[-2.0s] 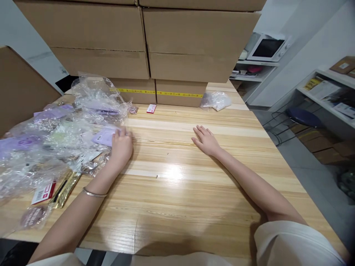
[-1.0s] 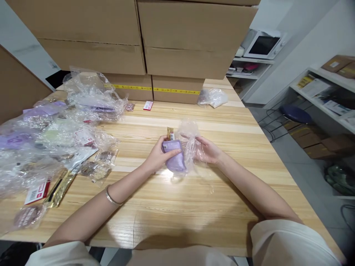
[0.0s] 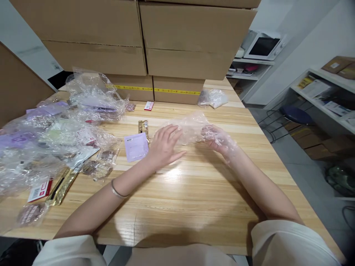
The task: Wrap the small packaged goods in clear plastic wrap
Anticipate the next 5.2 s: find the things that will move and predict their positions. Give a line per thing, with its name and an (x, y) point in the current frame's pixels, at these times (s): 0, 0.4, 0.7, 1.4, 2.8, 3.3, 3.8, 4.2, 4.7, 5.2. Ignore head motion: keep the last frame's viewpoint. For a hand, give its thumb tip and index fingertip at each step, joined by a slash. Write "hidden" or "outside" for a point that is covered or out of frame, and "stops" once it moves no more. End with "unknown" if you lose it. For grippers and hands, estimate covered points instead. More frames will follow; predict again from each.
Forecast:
purple square sachet: (136, 146) (136, 146) (136, 146) (136, 146) (136, 148) (135, 141) (197, 155) (195, 162) stops
gold stick packets: (143, 128) (143, 128) (143, 128) (143, 128) (143, 128) (142, 137) (200, 120) (191, 154) (197, 152) (197, 152)
clear plastic wrap sheet: (197, 132) (191, 143) (185, 152) (192, 154) (189, 155) (181, 154) (181, 154) (181, 154) (194, 149) (199, 145)
left hand: (185, 150)/(183, 132) (174, 119)/(176, 124) (162, 123)/(161, 129) (177, 174)/(174, 201) (160, 159)/(150, 158) (129, 152)/(128, 149) (187, 160)/(194, 147) (164, 165)/(167, 162) (152, 169)/(157, 169) (166, 135)/(164, 140)
right hand: (205, 124)/(203, 128) (203, 125)/(210, 110) unknown

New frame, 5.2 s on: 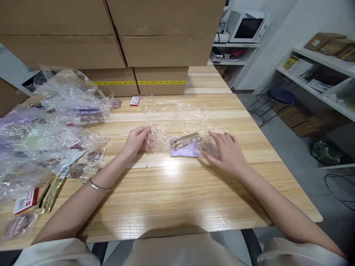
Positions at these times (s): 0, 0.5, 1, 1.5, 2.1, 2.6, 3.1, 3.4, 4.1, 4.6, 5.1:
purple square sachet: (185, 150) (185, 150) (185, 150) (185, 150) (181, 151) (178, 144) (174, 144) (174, 143) (178, 146) (174, 146) (184, 149)
gold stick packets: (186, 140) (186, 140) (186, 140) (180, 145) (180, 143) hidden hidden hidden (179, 141) (174, 138) hidden
clear plastic wrap sheet: (180, 133) (180, 136) (175, 136) (174, 136) (175, 133) (170, 136) (168, 137) (170, 136) (175, 143) (175, 141) (191, 141)
left hand: (152, 129)/(151, 134) (149, 136)/(145, 144) (144, 138)/(142, 144) (146, 146)/(145, 137) (156, 153)/(172, 142) (144, 147)/(144, 153) (150, 155)/(157, 144) (144, 151)/(151, 148) (143, 140)/(140, 139) (159, 157)/(151, 148) (187, 158)/(189, 144)
right hand: (206, 147)/(207, 132) (215, 137)/(215, 138) (201, 135)/(195, 125) (191, 154)/(185, 135) (196, 151)/(184, 142) (200, 145)/(197, 149) (206, 148)/(198, 135) (206, 144)/(197, 142) (209, 137)/(217, 141) (185, 159)/(177, 144) (188, 161)/(187, 157)

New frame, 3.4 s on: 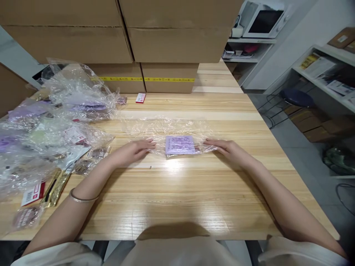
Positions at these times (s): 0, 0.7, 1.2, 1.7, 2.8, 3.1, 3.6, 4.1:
purple square sachet: (180, 145) (184, 148) (181, 147) (190, 152) (187, 151) (190, 148) (184, 139) (202, 88)
clear plastic wrap sheet: (177, 139) (182, 144) (182, 144) (198, 145) (186, 144) (189, 144) (184, 139) (202, 88)
left hand: (148, 151)/(156, 148) (148, 139)/(145, 138) (164, 158)/(156, 148) (193, 161)/(196, 146) (184, 155)/(189, 139) (181, 151)/(185, 146) (169, 126)/(167, 123) (148, 119)/(148, 115)
right hand: (214, 147)/(204, 144) (217, 140)/(225, 144) (191, 162)/(184, 145) (193, 164)/(193, 159) (186, 162)/(182, 142) (189, 156)/(186, 137) (192, 138)/(189, 136) (206, 90)/(210, 89)

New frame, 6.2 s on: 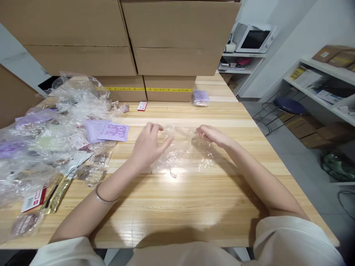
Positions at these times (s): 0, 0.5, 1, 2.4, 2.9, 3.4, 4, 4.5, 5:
clear plastic wrap sheet: (182, 150) (178, 151) (173, 152) (175, 157) (176, 162) stops
purple patterned sachet: (115, 132) (115, 132) (115, 132) (115, 132) (115, 132) (112, 131) (116, 131) (149, 132) (203, 122)
purple sachet with barcode: (95, 132) (95, 132) (95, 132) (95, 132) (95, 132) (94, 130) (96, 133) (129, 117) (175, 143)
left hand: (166, 137)/(160, 131) (169, 143)/(167, 147) (159, 140)/(155, 141) (147, 154)/(146, 152) (123, 138)/(118, 127) (108, 136)/(108, 133) (111, 137)/(109, 130) (141, 131)/(138, 122) (176, 147)/(177, 143)
right hand: (198, 130)/(198, 133) (197, 125)/(196, 119) (187, 154)/(186, 138) (195, 156)/(183, 162) unknown

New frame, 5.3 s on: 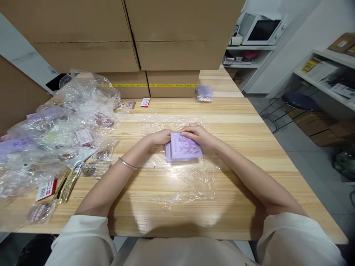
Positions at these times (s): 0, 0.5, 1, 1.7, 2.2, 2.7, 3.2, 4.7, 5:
clear plastic wrap sheet: (184, 164) (184, 164) (181, 151) (176, 140) (174, 138) (174, 157) (173, 158) (187, 151) (186, 150)
purple patterned sachet: (185, 146) (183, 150) (183, 150) (181, 147) (180, 149) (178, 157) (174, 158) (182, 151) (182, 150)
left hand: (177, 139)/(179, 142) (158, 171)/(169, 166) (160, 156)/(160, 160) (181, 166)/(186, 152) (171, 159)/(181, 145) (172, 152)/(167, 158) (163, 153)/(154, 155) (170, 182)/(166, 169) (169, 164)/(164, 152)
right hand: (181, 133)/(177, 135) (214, 183)/(194, 167) (206, 161)/(201, 162) (190, 137)/(194, 144) (186, 163)/(176, 142) (184, 151)/(184, 153) (203, 131)/(205, 129) (184, 162)/(179, 147) (186, 159)/(179, 148)

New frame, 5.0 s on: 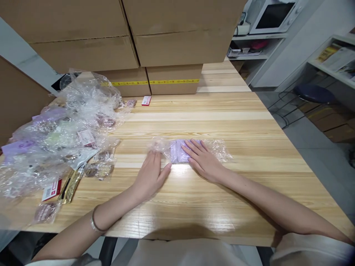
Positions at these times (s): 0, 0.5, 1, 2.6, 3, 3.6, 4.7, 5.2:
clear plastic wrap sheet: (187, 151) (200, 151) (188, 151) (204, 86) stops
purple patterned sachet: (184, 151) (194, 151) (188, 151) (204, 86) stops
clear plastic wrap sheet: hidden hidden hidden (99, 98) (97, 102) (160, 115) (194, 169) (188, 159)
small red and white packet: hidden hidden hidden hidden hidden hidden (162, 138) (126, 117)
small pink round packet: hidden hidden hidden hidden hidden (163, 136) (185, 165) (186, 155)
left hand: (171, 165)/(165, 153) (198, 162)/(192, 145) (195, 165)/(192, 147) (137, 149)/(141, 132) (122, 115)/(123, 114) (155, 105)/(157, 111) (186, 154)/(177, 144) (130, 133)/(138, 123)
right hand: (188, 159)/(181, 147) (210, 173)/(210, 171) (193, 164)/(191, 143) (192, 121)/(195, 110) (188, 132)/(187, 124) (180, 139)/(176, 112) (194, 161)/(194, 158) (195, 148)/(201, 152)

